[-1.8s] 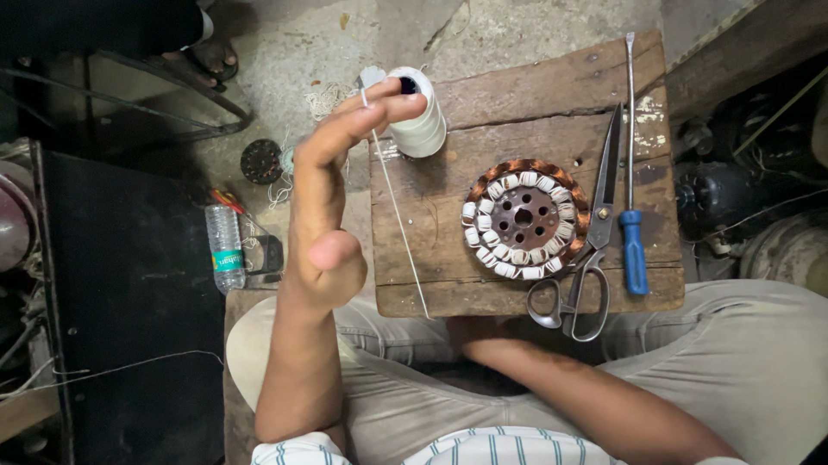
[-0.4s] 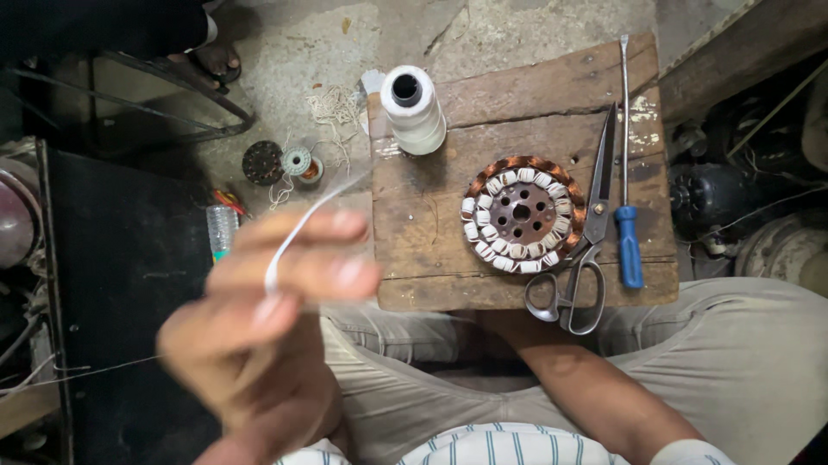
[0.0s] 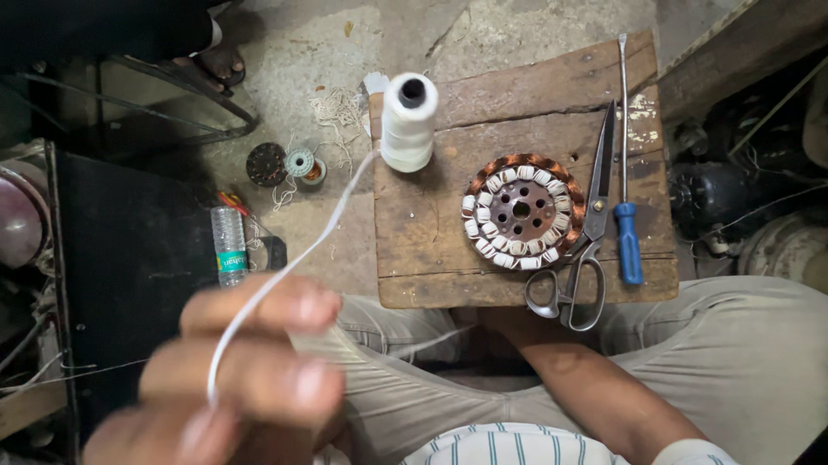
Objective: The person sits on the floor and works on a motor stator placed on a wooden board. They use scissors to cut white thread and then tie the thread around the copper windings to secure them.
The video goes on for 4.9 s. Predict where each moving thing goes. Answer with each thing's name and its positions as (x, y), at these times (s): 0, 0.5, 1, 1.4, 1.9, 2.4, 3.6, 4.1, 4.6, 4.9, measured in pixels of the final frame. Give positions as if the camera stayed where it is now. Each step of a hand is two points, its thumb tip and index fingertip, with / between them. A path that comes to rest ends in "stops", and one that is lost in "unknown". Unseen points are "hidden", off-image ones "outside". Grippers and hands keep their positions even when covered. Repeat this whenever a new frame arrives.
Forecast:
white thread spool: (408, 124) (341, 148) (300, 160) (300, 160) (300, 160) (300, 160) (329, 153) (244, 55) (393, 155) (482, 110)
length of white thread: (265, 291) (245, 264) (295, 269) (252, 272) (393, 349) (376, 331) (394, 247) hidden hidden hidden
left hand: outside/(229, 371) (254, 439)/(242, 309) (179, 219)/(195, 190) (156, 230)/(168, 215) outside/(359, 450) (352, 422)/(367, 404) (341, 154)/(321, 159) (239, 78)/(216, 69) (391, 188)/(357, 122) (374, 165)/(398, 164)
right hand: (459, 282)/(457, 264) (460, 283)/(458, 266) (460, 288)/(456, 270) (462, 286)/(457, 270) (443, 376)/(452, 364) (419, 404)/(426, 388) (488, 367)/(484, 365) (511, 387)/(502, 384) (396, 213)/(368, 94) (477, 149)/(476, 101)

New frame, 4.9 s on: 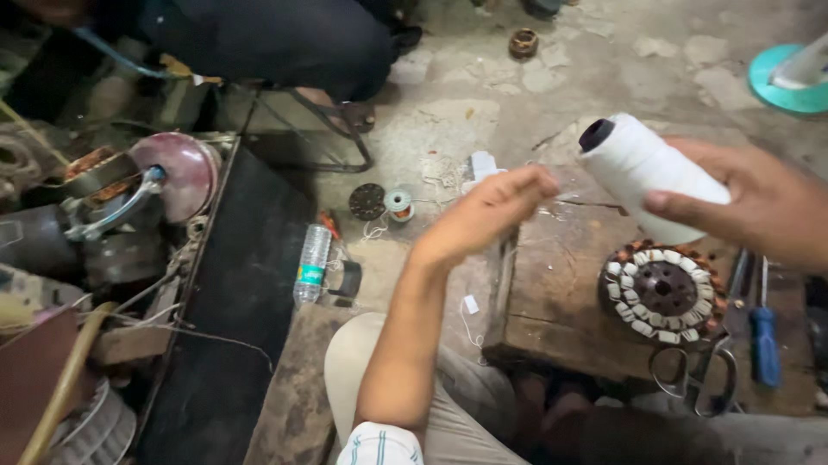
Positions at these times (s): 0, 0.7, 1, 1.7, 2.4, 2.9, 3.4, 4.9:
white thread spool: (653, 177) (668, 140) (659, 153) (668, 144) stops
large metal scissors: (727, 323) (727, 323) (727, 323) (727, 323) (730, 313) (738, 331) (723, 361) (631, 240)
length of white thread: hidden (550, 175) (523, 180) (651, 138) (649, 156) (626, 170) (589, 180) (605, 155)
left hand: (552, 193)/(565, 199) (540, 151)/(534, 146) (477, 200)/(469, 190) (599, 146)/(592, 130) (615, 156)/(627, 149) (615, 151)/(627, 136) (602, 166)/(619, 137) (606, 163)/(604, 162)
right hand: (642, 207)/(638, 169) (635, 178)/(659, 116) (628, 193)/(647, 128) (743, 392)/(778, 365) (718, 368)/(787, 331) (748, 387)/(785, 319) outside/(726, 373) (712, 254)/(638, 270)

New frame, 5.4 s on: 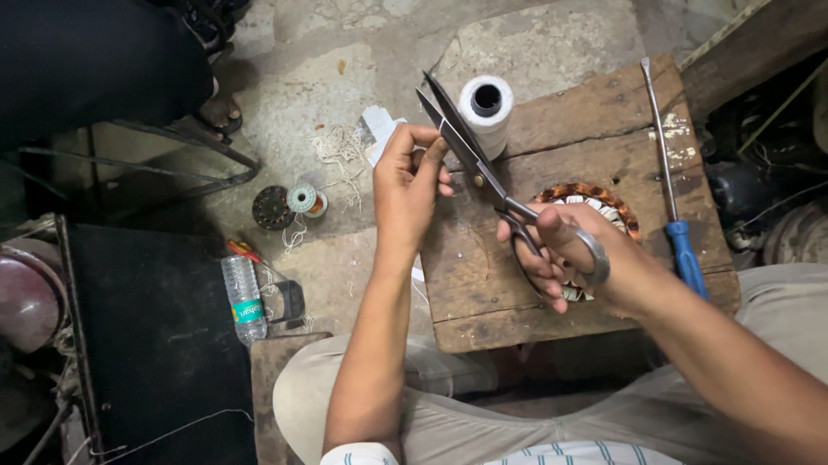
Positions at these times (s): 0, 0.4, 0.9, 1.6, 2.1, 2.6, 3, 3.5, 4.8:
white thread spool: (485, 116) (485, 116) (485, 116) (485, 116) (485, 116) (485, 116) (485, 116) (485, 116) (471, 126)
large metal scissors: (498, 194) (494, 194) (491, 192) (479, 194) (475, 187) (467, 183) (462, 189) (694, 184) hidden
length of white thread: (440, 129) (442, 127) (441, 126) (443, 124) (440, 121) (448, 123) (426, 122) (431, 110) hidden
left hand: (446, 141)/(446, 142) (446, 136)/(448, 138) (445, 135)/(447, 136) (444, 135)/(447, 136) (444, 134)/(447, 135) (450, 144)/(452, 144) (440, 133)/(444, 128) (434, 123)/(437, 121) (485, 204)/(487, 185)
right hand: (553, 213)/(503, 242) (536, 214)/(496, 242) (520, 209)/(493, 239) (504, 206)/(470, 238) (485, 194)/(471, 238) (453, 202)/(462, 238) (465, 248)/(460, 242) (680, 241)/(718, 185) (492, 135)/(446, 101)

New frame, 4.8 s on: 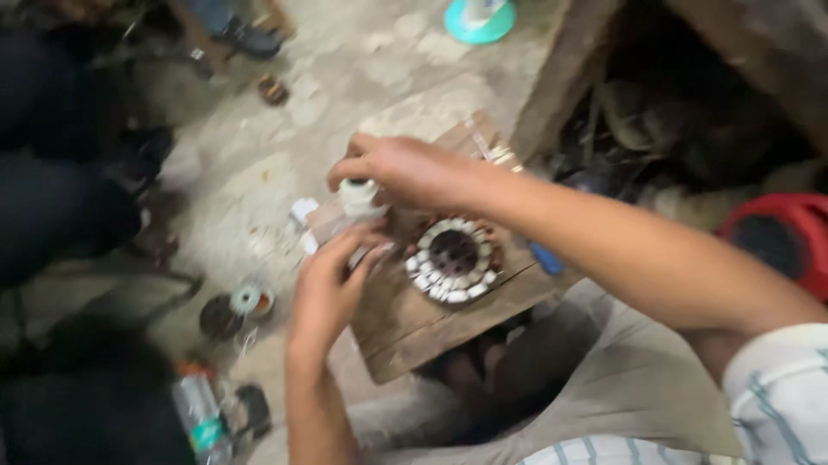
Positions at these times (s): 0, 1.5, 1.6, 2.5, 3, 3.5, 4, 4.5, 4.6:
length of white thread: hidden (373, 223) (372, 234) (354, 264) (364, 255) (356, 250) (348, 268) (345, 286) (344, 292)
left hand: (384, 252)/(383, 237) (368, 234)/(367, 227) (367, 239)/(366, 231) (356, 270)/(351, 255) (365, 262)/(362, 246) (356, 257)/(354, 245) (358, 259)/(354, 261) (360, 287)/(342, 283) (358, 290)/(345, 284)

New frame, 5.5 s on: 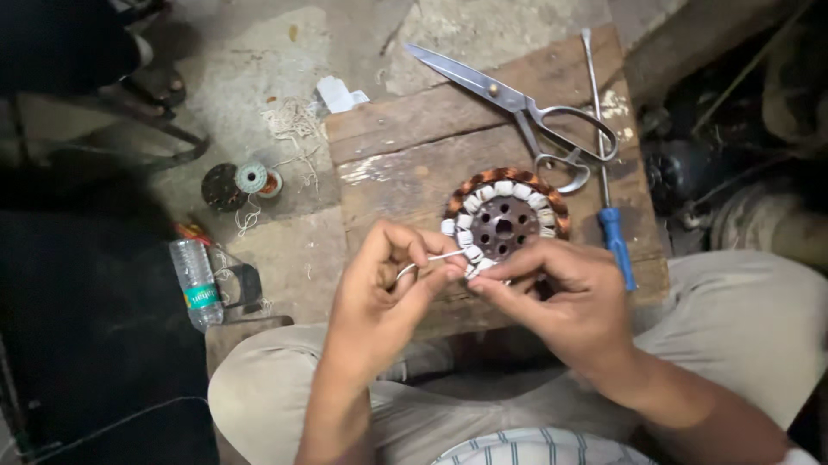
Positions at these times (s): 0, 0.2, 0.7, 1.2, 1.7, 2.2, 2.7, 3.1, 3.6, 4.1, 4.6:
length of white thread: (442, 256) (455, 260) (438, 255) (450, 267) (470, 268) (469, 260) (445, 262) (477, 276) (479, 276) (465, 264) (487, 273)
left hand: (448, 273)/(420, 263) (450, 275)/(427, 267) (454, 259)/(447, 241) (459, 271)/(457, 257) (463, 275)/(470, 255) (450, 254)/(455, 249) (428, 260)/(436, 261) (460, 281)/(466, 280) (459, 269)/(465, 267) (470, 266)/(458, 249) (474, 271)/(480, 259)
right hand: (484, 287)/(493, 279) (495, 296)/(499, 291) (512, 270)/(513, 256) (499, 285)/(500, 274) (496, 289)/(500, 283) (495, 279)/(491, 257) (489, 283)/(491, 264) (480, 303)/(483, 256) (491, 294)/(485, 266) (496, 291)/(496, 275) (498, 279)/(495, 268)

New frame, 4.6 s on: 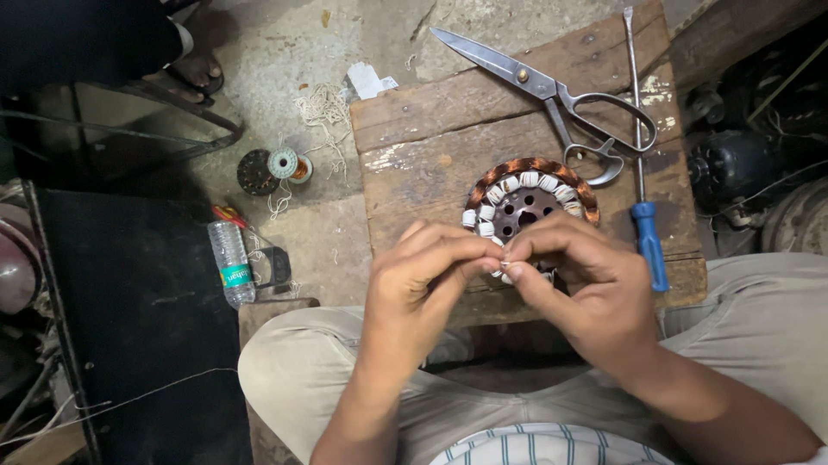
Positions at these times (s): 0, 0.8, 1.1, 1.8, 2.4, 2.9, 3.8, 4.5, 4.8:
length of white thread: (502, 264) (502, 264) (512, 257) (513, 260) (521, 255) (518, 264) (505, 287) (509, 257) (525, 254)
left hand: (489, 261)/(495, 249) (487, 270)/(492, 263) (470, 264)/(473, 261) (477, 269)/(501, 268) (495, 274)/(507, 252) (517, 282)/(509, 270) (495, 280)/(498, 272) (490, 260)/(487, 244) (515, 276)/(520, 264)
right hand: (514, 270)/(512, 258) (533, 263)/(533, 251) (542, 255)/(550, 242) (522, 282)/(532, 265) (519, 268)/(528, 253) (526, 274)/(531, 257) (524, 279)/(522, 257) (531, 275)/(529, 258) (539, 268)/(532, 255)

